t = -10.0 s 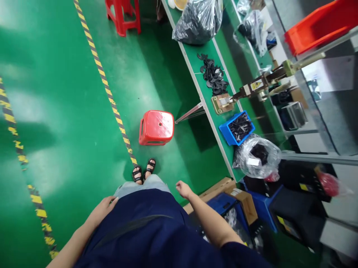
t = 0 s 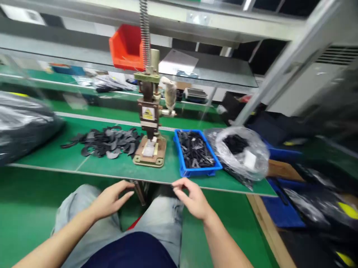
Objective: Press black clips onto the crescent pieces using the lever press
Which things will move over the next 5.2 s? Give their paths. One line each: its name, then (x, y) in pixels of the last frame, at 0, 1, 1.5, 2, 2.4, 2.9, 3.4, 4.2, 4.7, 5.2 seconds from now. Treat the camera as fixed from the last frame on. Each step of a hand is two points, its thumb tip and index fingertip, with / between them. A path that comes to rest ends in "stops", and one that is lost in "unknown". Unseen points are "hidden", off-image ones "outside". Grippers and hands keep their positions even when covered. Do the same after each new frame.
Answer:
small black clip: hidden hidden (202, 156) (205, 150) (165, 156) (152, 162) (147, 164) (149, 195) (144, 192) (140, 188)
left hand: (133, 192)/(136, 188) (96, 139)/(88, 137) (100, 143)/(95, 141) (109, 149)/(105, 142) (142, 160)/(142, 151) (147, 169)/(149, 160) (144, 170)/(145, 167) unknown
right hand: (177, 192)/(174, 188) (197, 161)/(200, 152) (203, 158)/(202, 155) (202, 150)/(202, 148) (164, 158)/(163, 154) (154, 167)/(156, 157) (150, 169)/(152, 159) (148, 197)/(147, 198) unknown

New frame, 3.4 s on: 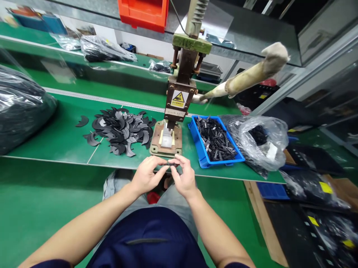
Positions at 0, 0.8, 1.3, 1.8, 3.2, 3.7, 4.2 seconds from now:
red plastic stool: (153, 197) hidden hidden hidden (144, 186) stops
tape-wrapped press lever: (243, 80) (243, 80) hidden hidden (236, 80) (210, 112) (201, 126)
small black clip: (170, 163) (165, 187) (160, 183) (155, 180) (167, 133) stops
right hand: (173, 167)/(175, 156) (164, 188)/(163, 188) unknown

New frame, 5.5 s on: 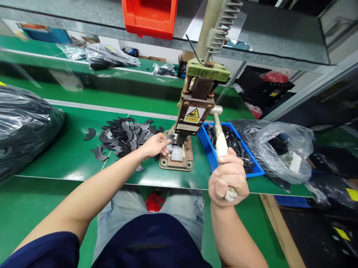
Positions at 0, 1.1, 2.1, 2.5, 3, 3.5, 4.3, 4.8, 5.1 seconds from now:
tape-wrapped press lever: (222, 147) (220, 145) (221, 146) (221, 145) (221, 145) (221, 145) (222, 146) (226, 142) (285, 97)
dark crescent piece: (171, 138) (176, 145) stops
dark crescent piece: hidden hidden (150, 163) (150, 159) (168, 140) stops
left hand: (173, 140)/(167, 142) (140, 142)/(141, 140) (154, 170)/(149, 158) (153, 162)/(148, 162) (172, 141)/(166, 142) (174, 142)/(167, 142) (175, 143)/(165, 142) (176, 143)/(167, 143) (176, 143)/(168, 142)
right hand: (219, 177)/(218, 182) (219, 179)/(219, 182) (219, 179)/(219, 181) (219, 178)/(221, 183) (218, 178)/(220, 182) (221, 178)/(220, 181) (221, 179)/(226, 184) (231, 171)/(238, 170) (322, 98)/(334, 40)

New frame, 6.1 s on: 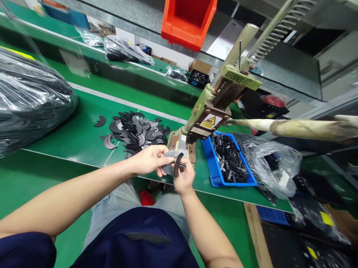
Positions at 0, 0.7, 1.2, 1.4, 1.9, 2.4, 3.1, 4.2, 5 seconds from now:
small black clip: (181, 165) (176, 163) (183, 167) (187, 172) (178, 167) (169, 96) (175, 107) stops
dark crescent piece: (177, 164) (175, 158) (181, 165) (184, 170) (176, 169) (168, 97) (174, 108) stops
dark crescent piece: (169, 160) (172, 159) (177, 168) (179, 172) (174, 168) (168, 97) (174, 109) stops
small black clip: hidden hidden hidden hidden hidden hidden (239, 173) (216, 167) (181, 173)
left hand: (179, 160)/(167, 161) (174, 160)/(164, 166) (177, 161)/(166, 163) (180, 165)/(173, 165) (171, 174)/(170, 170) (162, 105)/(161, 104) unknown
right hand: (173, 165)/(173, 162) (173, 167)/(171, 164) (177, 171)/(174, 169) (179, 174)/(177, 172) (183, 167)/(180, 165) (188, 181)/(183, 180) (239, 176)/(237, 172) (227, 167)/(224, 168) (188, 172)/(184, 172)

